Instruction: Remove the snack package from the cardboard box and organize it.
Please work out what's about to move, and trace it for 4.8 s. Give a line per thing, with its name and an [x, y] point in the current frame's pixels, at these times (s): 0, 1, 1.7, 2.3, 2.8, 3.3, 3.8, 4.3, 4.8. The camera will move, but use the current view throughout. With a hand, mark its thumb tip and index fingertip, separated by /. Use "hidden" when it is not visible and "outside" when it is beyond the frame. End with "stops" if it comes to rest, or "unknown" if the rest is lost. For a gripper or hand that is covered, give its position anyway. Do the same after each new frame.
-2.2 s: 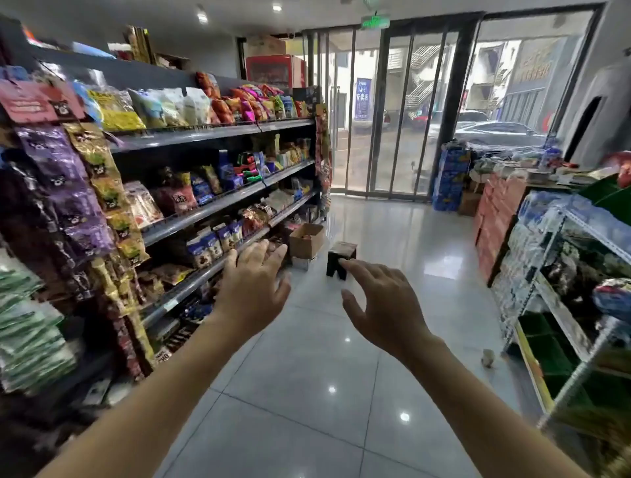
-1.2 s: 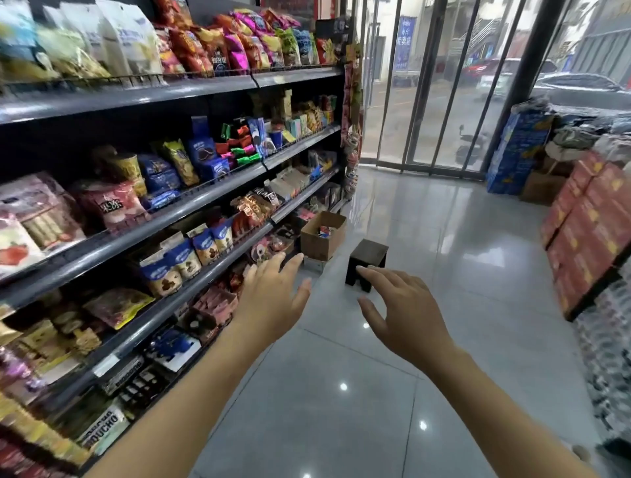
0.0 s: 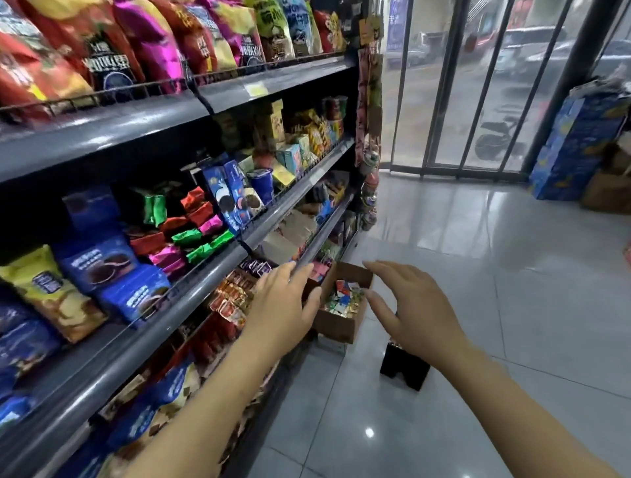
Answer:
blue konjac snack packet: hidden hidden [343, 303] [343, 303] [343, 303] [343, 303] [343, 306] [344, 304] [336, 274]
pair of green konjac snack packets: hidden hidden hidden hidden [333, 300] [333, 300] [333, 300] [341, 300] [338, 284]
left hand: [317, 284]/[310, 258] [327, 178]/[324, 171] [318, 182]/[311, 180] [319, 233]/[310, 234] [336, 279]/[326, 278] [343, 293]/[333, 296] [341, 304]/[330, 311] [342, 303]/[340, 306] [332, 272]/[332, 275]
right hand: [367, 291]/[363, 264] [341, 178]/[340, 172] [326, 182]/[320, 178] [327, 228]/[320, 230] [340, 275]/[333, 276] [347, 284]/[340, 284] [344, 297]/[337, 298] [342, 300]/[337, 299] [335, 274]/[335, 273]

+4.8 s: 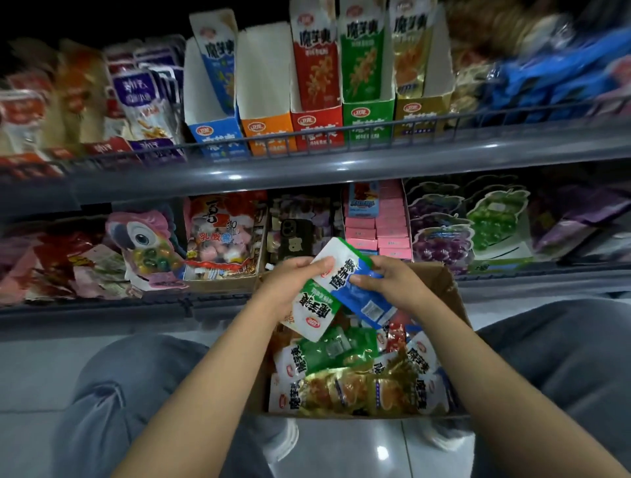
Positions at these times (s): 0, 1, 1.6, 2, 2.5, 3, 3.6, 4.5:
blue konjac snack packet: [355, 281] [387, 311] [399, 283] [383, 278] [393, 271] [377, 275] [383, 275] [375, 173]
pair of green konjac snack packets: [315, 304] [336, 342] [328, 300] [324, 263] [320, 267] [318, 310] [327, 268] [304, 175]
left hand: [336, 264]/[333, 270] [320, 356]/[316, 347] [316, 289]/[317, 294] [311, 265]/[312, 254] [318, 257]/[289, 252] [340, 289]/[352, 298] [327, 269]/[309, 245] [315, 135]/[337, 149]
right hand: [350, 277]/[351, 275] [380, 297]/[387, 292] [395, 264]/[397, 270] [388, 263]/[386, 263] [398, 253]/[395, 248] [374, 261]/[372, 256] [382, 256]/[389, 256] [377, 144]/[376, 139]

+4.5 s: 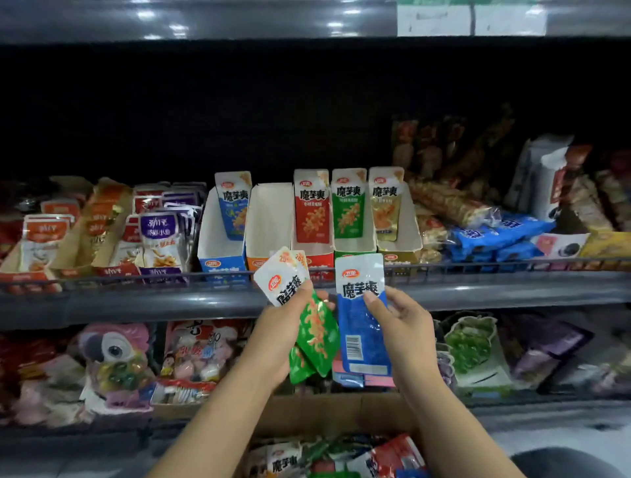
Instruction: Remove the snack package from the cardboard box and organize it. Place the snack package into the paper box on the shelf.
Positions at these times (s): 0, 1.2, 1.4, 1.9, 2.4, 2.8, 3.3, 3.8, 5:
blue konjac snack packet: [363, 313] [249, 183] [240, 193] [244, 207] [237, 201] [233, 208] stops
pair of green konjac snack packets: [301, 315] [228, 278] [228, 274] [237, 273] [241, 269] [267, 261] [290, 229] [366, 192] [356, 226]
left hand: [313, 284]/[331, 295] [212, 248]/[221, 243] [208, 246]/[208, 239] [214, 242]/[210, 235] [217, 242]/[210, 229] [246, 235]/[235, 224] [277, 233]/[259, 206] [334, 270]/[337, 240] [344, 261]/[351, 235]
right hand: [364, 293]/[363, 286] [248, 172]/[258, 144] [237, 174]/[244, 144] [236, 179]/[243, 175] [234, 172]/[236, 171] [245, 217]/[249, 200] [281, 207]/[287, 172] [358, 175]/[381, 139] [351, 205]/[359, 174]

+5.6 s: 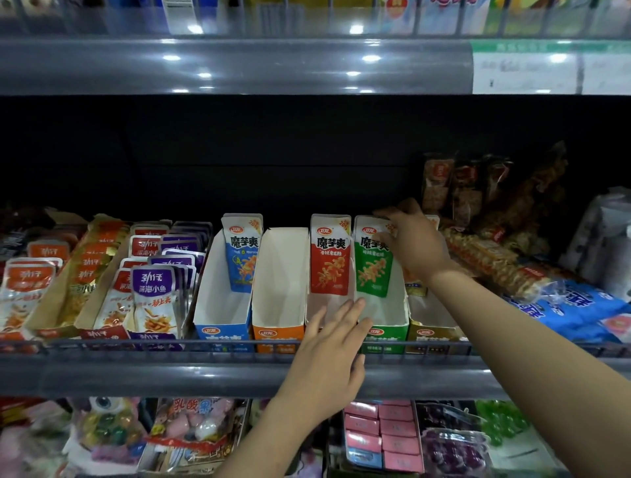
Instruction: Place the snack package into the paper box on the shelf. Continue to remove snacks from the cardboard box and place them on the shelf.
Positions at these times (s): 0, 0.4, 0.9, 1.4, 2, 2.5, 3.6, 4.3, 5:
pair of green konjac snack packets: hidden hidden outside outside outside outside outside outside [365, 402]
orange konjac snack packet: hidden hidden hidden hidden hidden hidden outside outside [424, 360]
left hand: [365, 357]/[370, 325] [367, 366]/[373, 318] outside outside outside outside outside outside/[348, 462] [391, 392]/[392, 375]
right hand: [378, 229]/[378, 203] [392, 266]/[397, 247] outside outside outside outside outside outside [441, 346]/[429, 351]

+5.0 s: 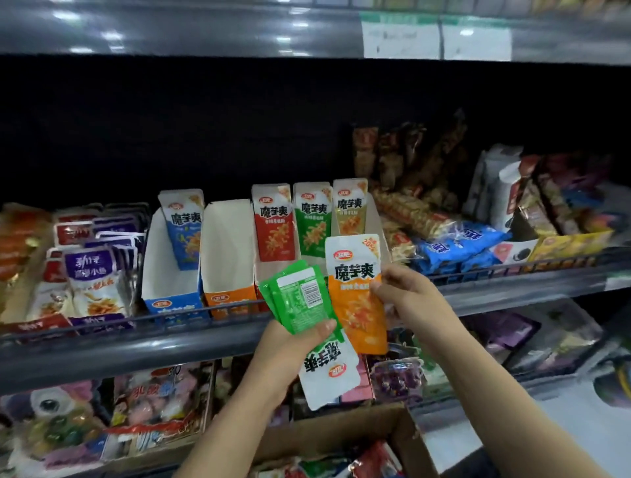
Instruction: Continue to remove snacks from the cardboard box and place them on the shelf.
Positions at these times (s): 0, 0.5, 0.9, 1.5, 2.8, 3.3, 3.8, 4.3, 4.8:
pair of green konjac snack packets: [310, 330] [252, 302] [217, 304] [226, 310] [296, 299] [295, 278] [288, 306] [299, 310] [299, 293]
orange konjac snack packet: [357, 294] [301, 231] [230, 206] [233, 226] stops
left hand: [333, 324]/[333, 310] [270, 285]/[264, 280] [227, 283]/[224, 280] [225, 284]/[227, 279] [279, 309]/[288, 283] [255, 288]/[283, 284] [282, 320]/[293, 291] [279, 333]/[298, 307] [275, 295]/[286, 274]
right hand: [370, 280]/[361, 286] [301, 205]/[307, 191] [237, 186]/[242, 154] [236, 193]/[235, 184] [298, 265]/[301, 262] [370, 206]/[341, 230] [290, 323]/[287, 309] [310, 308]/[308, 268] [298, 312]/[297, 284]

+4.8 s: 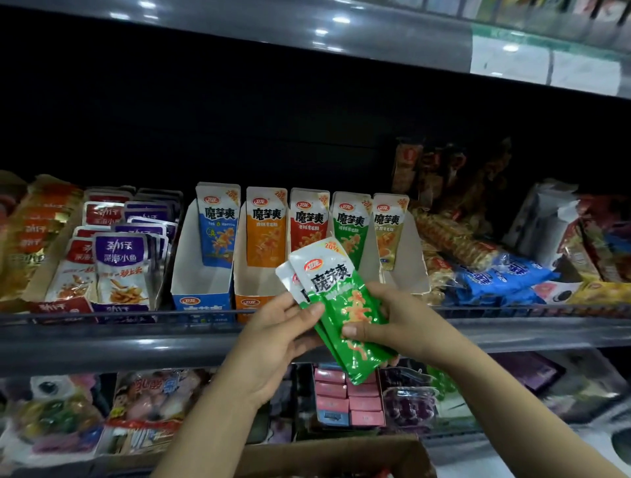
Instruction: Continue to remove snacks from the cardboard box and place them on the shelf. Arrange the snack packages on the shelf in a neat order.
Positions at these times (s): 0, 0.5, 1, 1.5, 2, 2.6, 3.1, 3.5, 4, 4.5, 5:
pair of green konjac snack packets: [337, 309] [344, 322] [368, 220] [358, 246] [352, 235] [345, 238] stops
left hand: [322, 312]/[331, 289] [331, 319]/[333, 284] [341, 328]/[342, 287] [340, 329]/[345, 293] [338, 331]/[344, 294] [338, 330]/[345, 293] [355, 412]/[362, 367] outside outside outside outside
right hand: [339, 332]/[338, 300] [345, 289]/[338, 268] [369, 195]/[385, 181] [354, 227]/[366, 204] [357, 223]/[361, 198] [354, 205]/[354, 176] [404, 373]/[399, 338] outside outside outside outside

